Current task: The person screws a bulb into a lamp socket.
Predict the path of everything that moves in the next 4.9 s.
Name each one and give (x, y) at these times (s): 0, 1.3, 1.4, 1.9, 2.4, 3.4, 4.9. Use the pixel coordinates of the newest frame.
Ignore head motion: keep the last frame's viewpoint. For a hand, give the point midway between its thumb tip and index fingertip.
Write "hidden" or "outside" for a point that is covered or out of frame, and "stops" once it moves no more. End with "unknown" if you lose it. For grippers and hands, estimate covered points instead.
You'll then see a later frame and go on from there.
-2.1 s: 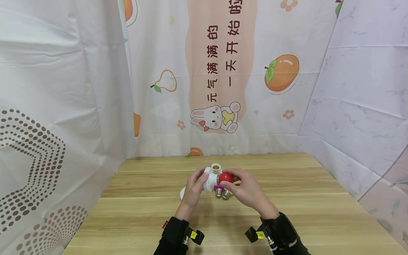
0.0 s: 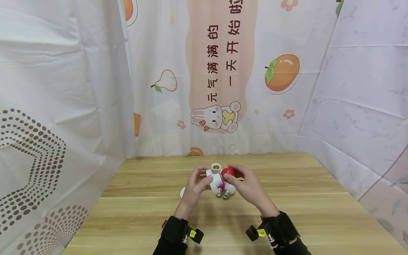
red light bulb: (228, 174) (223, 167) (223, 167) (222, 168) (227, 173) (233, 194) (233, 204)
round white lamp socket: (214, 181) (216, 178) (216, 178) (218, 181) (224, 186) (231, 207) (233, 214)
left hand: (214, 174) (214, 175) (214, 176) (217, 180) (224, 187) (233, 210) (233, 221)
right hand: (229, 172) (221, 183) (222, 182) (223, 185) (229, 190) (236, 214) (236, 220)

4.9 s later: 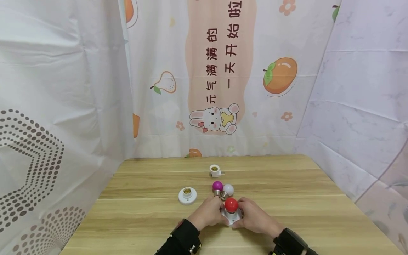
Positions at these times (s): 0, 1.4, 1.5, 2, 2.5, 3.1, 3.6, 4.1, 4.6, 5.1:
red light bulb: (231, 205) (231, 206) (231, 206) (232, 206) (234, 206) (240, 199) (247, 192) (253, 187) stops
round white lamp socket: (231, 216) (230, 217) (229, 217) (230, 217) (231, 217) (237, 209) (244, 201) (250, 196) (251, 194) (254, 193)
left hand: (231, 223) (209, 190) (204, 188) (195, 191) (193, 198) stops
right hand: (234, 222) (235, 222) (234, 222) (235, 221) (237, 221) (244, 215) (251, 207) (256, 202) (260, 203) (259, 206)

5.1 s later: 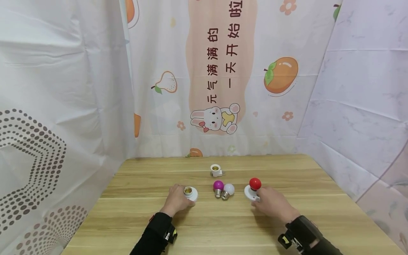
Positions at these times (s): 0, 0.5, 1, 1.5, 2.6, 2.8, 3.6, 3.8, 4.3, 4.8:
round white lamp socket: (190, 193) (197, 193) (207, 195) (215, 199) (217, 184) (215, 182) (211, 173) (210, 174) (210, 175) (207, 175)
left hand: (194, 199) (201, 199) (212, 200) (223, 206) (221, 187) (218, 183) (213, 173) (213, 173) (211, 172) (208, 171)
right hand: (260, 205) (243, 202) (232, 201) (225, 204) (227, 190) (225, 188) (219, 182) (218, 183) (221, 183) (230, 181)

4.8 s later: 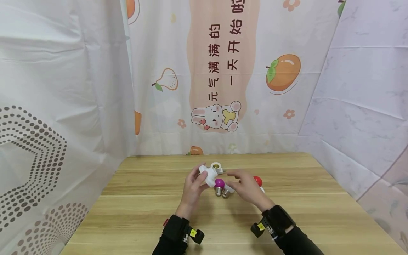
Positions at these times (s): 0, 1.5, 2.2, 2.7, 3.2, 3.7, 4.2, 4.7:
white light bulb: (228, 190) (232, 194) (235, 193) (233, 183) (233, 173) (231, 172) (228, 174) (228, 175)
right hand: (230, 179) (233, 197) (235, 193) (234, 182) (233, 173) (231, 173) (228, 174) (227, 174)

